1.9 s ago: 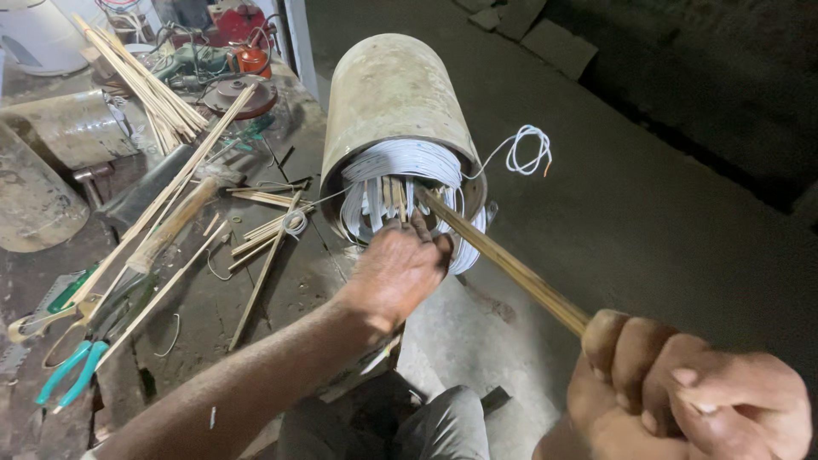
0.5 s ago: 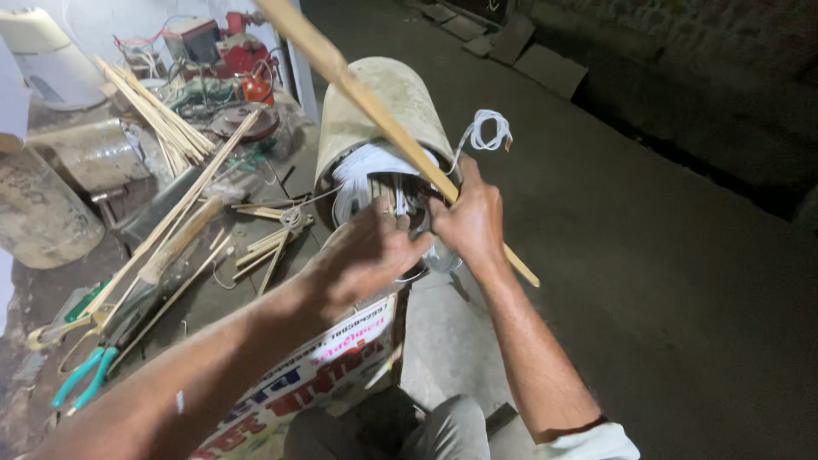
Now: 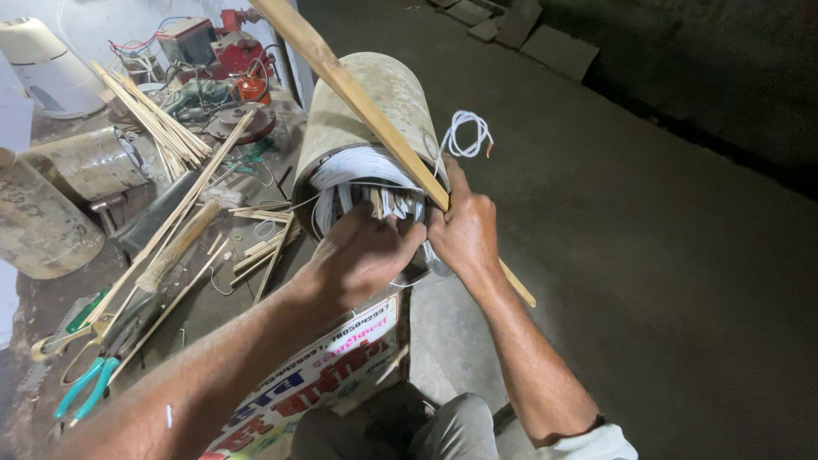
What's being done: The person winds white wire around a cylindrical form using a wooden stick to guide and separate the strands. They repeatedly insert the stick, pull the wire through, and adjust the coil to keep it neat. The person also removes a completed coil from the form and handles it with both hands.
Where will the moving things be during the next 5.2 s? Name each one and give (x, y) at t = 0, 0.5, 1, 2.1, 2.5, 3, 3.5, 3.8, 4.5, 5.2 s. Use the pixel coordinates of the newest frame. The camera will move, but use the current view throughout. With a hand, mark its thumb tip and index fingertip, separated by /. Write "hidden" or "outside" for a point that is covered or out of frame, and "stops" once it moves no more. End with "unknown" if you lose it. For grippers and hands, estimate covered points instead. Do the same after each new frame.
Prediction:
long flat wooden stick: (390, 134) (374, 131) (382, 131) (482, 27) (336, 91) (322, 83) (534, 202) (422, 352) (423, 308) (231, 249)
cylindrical motor stator with white windings: (371, 147) (367, 134) (363, 131) (320, 123) (285, 146) (259, 134) (274, 151) (269, 151) (307, 137) (251, 140)
loose coil of white wire: hidden hidden hidden (280, 177) (299, 244) stops
left hand: (392, 257)/(417, 227) (377, 235)/(392, 224) (382, 234)/(403, 214) (219, 191)/(206, 136) (277, 250)/(276, 241) (317, 245)/(307, 247) (349, 269)/(341, 242) (319, 270)/(306, 231) (347, 236)/(337, 209) (292, 244)/(284, 216)
right hand: (441, 208)/(446, 153) (438, 197)/(444, 144) (434, 195)/(437, 143) (488, 131)/(498, 113) (351, 202)/(360, 178) (354, 175)/(356, 159) (467, 203)/(451, 167) (544, 405)/(533, 390) (404, 263)/(382, 258) (213, 190)/(175, 203)

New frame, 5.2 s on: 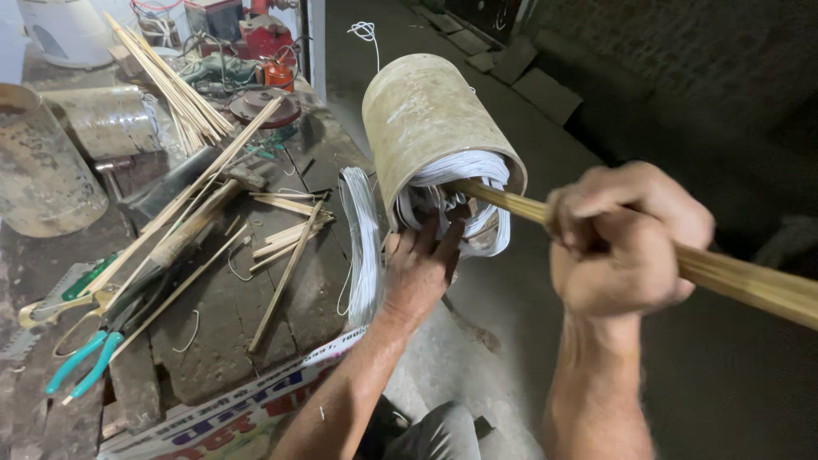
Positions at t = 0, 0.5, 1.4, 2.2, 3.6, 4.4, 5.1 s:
long flat wooden stick: (677, 261) (615, 266) (575, 310) (649, 254) (617, 283) (677, 384) (632, 322)
left hand: (453, 251)/(459, 224) (443, 245)/(437, 223) (459, 246)/(446, 213) (463, 260)/(461, 236) (459, 256)/(448, 244) (459, 269)/(444, 244) (461, 266)/(454, 253)
right hand: (624, 207)/(575, 212) (582, 235)/(547, 231) (515, 252)/(501, 253) (539, 203)/(518, 210) (530, 229)/(508, 233) (601, 322)/(551, 331) (527, 244)/(510, 244)

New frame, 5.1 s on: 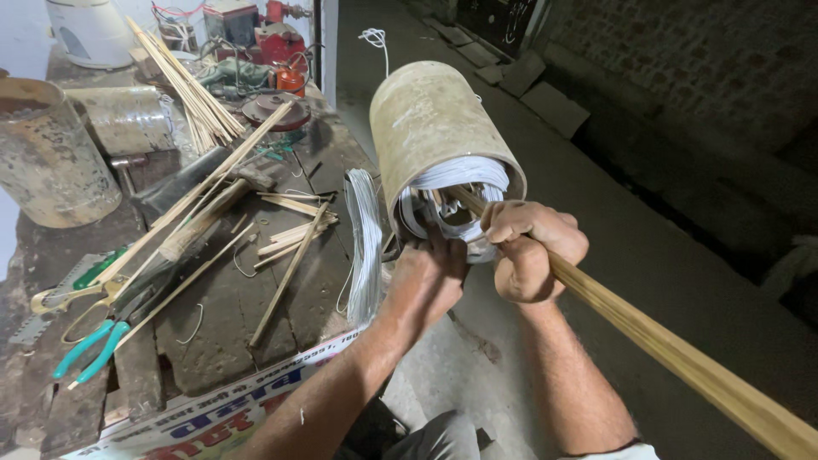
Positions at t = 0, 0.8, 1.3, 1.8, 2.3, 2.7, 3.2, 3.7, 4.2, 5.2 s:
long flat wooden stick: (613, 310) (604, 310) (573, 275) (593, 240) (612, 306) (589, 259) (568, 292) (557, 282) (580, 259) (558, 243)
cylindrical motor stator with white windings: (442, 153) (436, 149) (436, 140) (436, 142) (431, 145) (437, 143) (426, 139) (428, 141) (434, 142) (424, 139)
left hand: (458, 263)/(451, 250) (438, 255)/(434, 243) (446, 244)/(440, 223) (442, 241)/(443, 208) (444, 247)/(439, 226) (430, 251)/(430, 232) (428, 244)/(430, 214) (431, 245)/(428, 203) (419, 241)/(421, 227) (429, 238)/(430, 204)
right hand: (516, 236)/(500, 236) (536, 252)/(503, 253) (504, 221)/(488, 221) (506, 191)/(490, 199) (564, 263)/(541, 265) (502, 202)/(481, 206) (522, 260)/(498, 266) (511, 241)/(495, 238) (504, 193)/(481, 196) (483, 192)/(469, 197)

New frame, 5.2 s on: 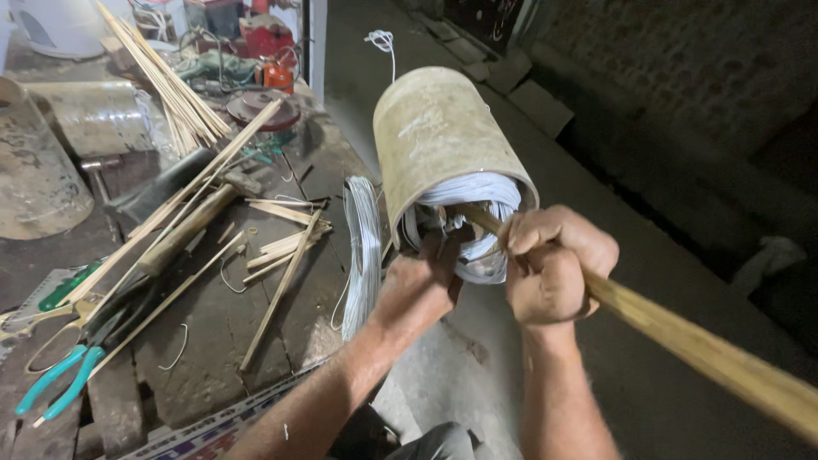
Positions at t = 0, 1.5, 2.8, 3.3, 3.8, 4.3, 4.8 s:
long flat wooden stick: (633, 309) (662, 373) (628, 339) (521, 444) hidden hidden hidden
cylindrical motor stator with white windings: (451, 166) (458, 167) (468, 168) (460, 170) (453, 170) (435, 158) (443, 152)
left hand: (454, 273)/(457, 237) (457, 279)/(458, 255) (456, 274)/(459, 253) (446, 286)/(452, 261) (475, 303)/(472, 267) (479, 280)/(457, 272) (468, 271)/(447, 264)
right hand: (540, 243)/(521, 247) (603, 321)/(572, 326) (732, 391)/(704, 389) (544, 432)/(541, 425) (452, 427)/(458, 397) (497, 279)/(501, 263) (494, 272)/(500, 262)

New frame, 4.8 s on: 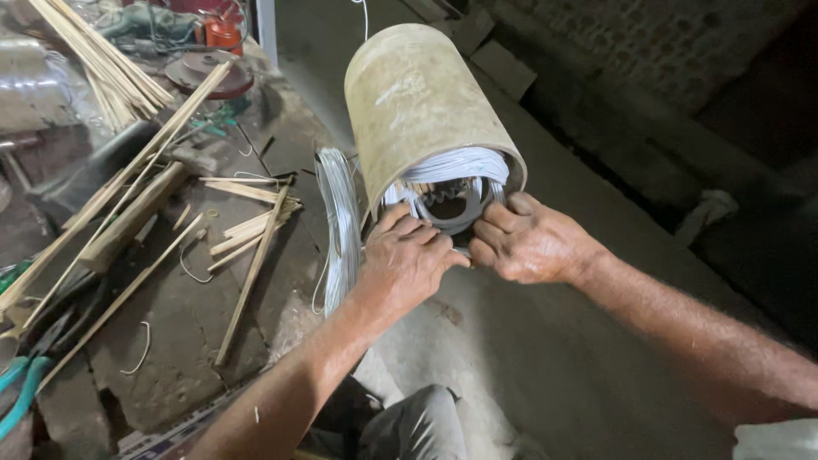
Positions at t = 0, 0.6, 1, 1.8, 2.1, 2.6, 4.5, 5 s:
long flat wooden stick: hidden outside outside (316, 406) (305, 412) (314, 411) (408, 420) (408, 420)
cylindrical motor stator with white windings: (431, 132) (449, 149) stops
thin brown bamboo stick: (252, 273) (268, 268) (206, 262) (188, 262) stops
short pale bamboo strip: hidden hidden hidden hidden (159, 273) (286, 323) hidden (630, 436)
left hand: (462, 259)/(440, 253) (264, 317)/(239, 313) (192, 286)/(182, 283) (197, 284)/(202, 276) (96, 315)/(105, 296) (221, 386)/(234, 365) (525, 433)/(543, 389) unknown
right hand: (489, 258)/(495, 248) outside outside/(373, 459) outside/(354, 455) (314, 437)/(299, 422) (319, 429)/(328, 395) (498, 425)/(496, 396) outside

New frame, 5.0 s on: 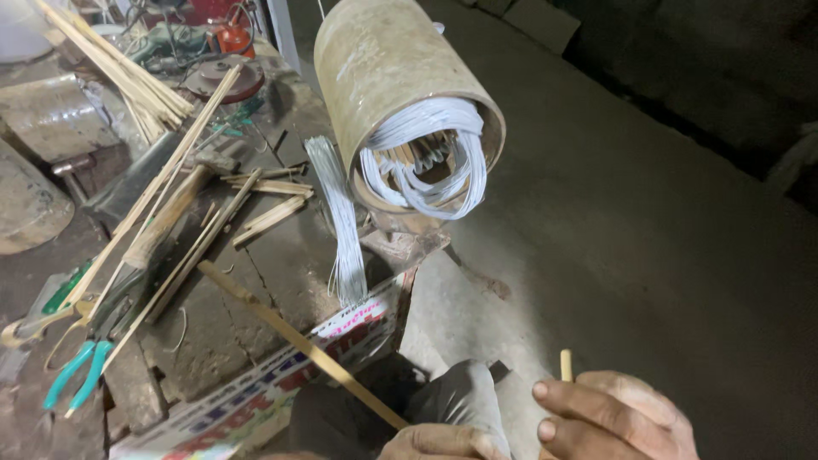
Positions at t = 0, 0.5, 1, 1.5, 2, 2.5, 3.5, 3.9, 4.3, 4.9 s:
cylindrical motor stator with white windings: (406, 105) (406, 105) (406, 105) (410, 96) (406, 93) (400, 87) (398, 96) (390, 91) (388, 98) (387, 101)
short pale bamboo strip: (566, 377) (599, 372) (465, 255) (445, 186) (425, 171) (411, 174) (414, 218) (415, 224) (395, 192) (389, 177)
right hand: (540, 428)/(556, 428) (553, 417)/(566, 405) (495, 296)/(495, 277) (483, 220)/(490, 220) (453, 200)/(449, 180) (438, 210)/(432, 193) (446, 207)/(492, 152) (462, 194)/(478, 151) (411, 253)/(411, 207) (400, 236)/(392, 188)

